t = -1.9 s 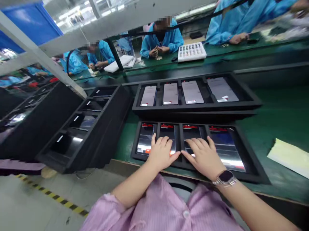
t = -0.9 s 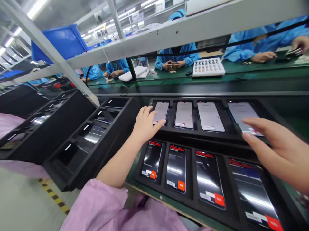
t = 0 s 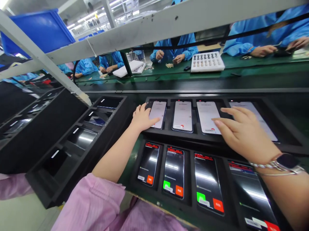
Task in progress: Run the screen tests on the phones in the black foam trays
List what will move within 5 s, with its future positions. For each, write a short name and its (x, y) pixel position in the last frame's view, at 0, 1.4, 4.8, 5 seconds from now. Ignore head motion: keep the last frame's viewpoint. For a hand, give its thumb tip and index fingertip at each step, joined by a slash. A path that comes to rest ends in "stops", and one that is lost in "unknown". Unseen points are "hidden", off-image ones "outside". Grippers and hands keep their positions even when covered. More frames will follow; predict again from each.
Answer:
light blue smartphone with two stickers: (252, 119) (252, 119) hidden outside
left hand: (160, 119)/(152, 112) (165, 191)/(166, 175) unknown
right hand: (216, 124)/(211, 121) (249, 215)/(243, 189) unknown

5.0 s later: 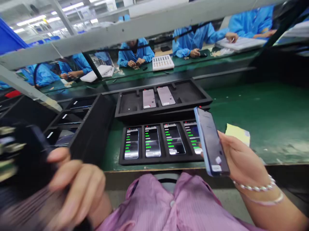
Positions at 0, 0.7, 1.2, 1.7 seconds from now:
light blue smartphone: hidden (158, 155) (164, 162) (160, 166)
light blue smartphone with two stickers: (211, 142) (191, 145) (191, 145) (193, 157)
right hand: (217, 133)/(203, 131) (203, 149)/(190, 136) (214, 141)/(193, 133) (214, 144)/(198, 149)

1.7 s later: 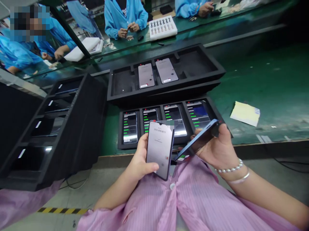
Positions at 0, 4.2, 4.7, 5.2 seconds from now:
light blue smartphone: (160, 150) (153, 129) (105, 80) (114, 82)
light blue smartphone with two stickers: (198, 140) hidden (202, 116) (204, 94)
left hand: (157, 164)/(151, 133) (160, 149)/(142, 121) (72, 70)/(104, 71) (101, 68)/(111, 78)

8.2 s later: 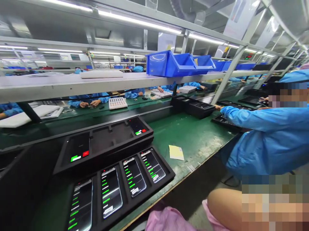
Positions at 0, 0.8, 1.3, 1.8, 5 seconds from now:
light blue smartphone: hidden (206, 187) (153, 202) (149, 198) hidden

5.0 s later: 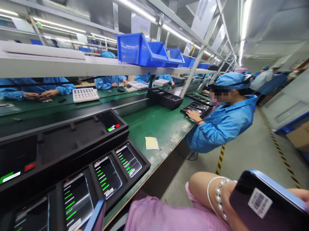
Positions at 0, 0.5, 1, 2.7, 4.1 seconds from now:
light blue smartphone: hidden hidden (73, 208) (62, 139) (68, 137)
light blue smartphone: hidden hidden (131, 164) hidden (93, 127)

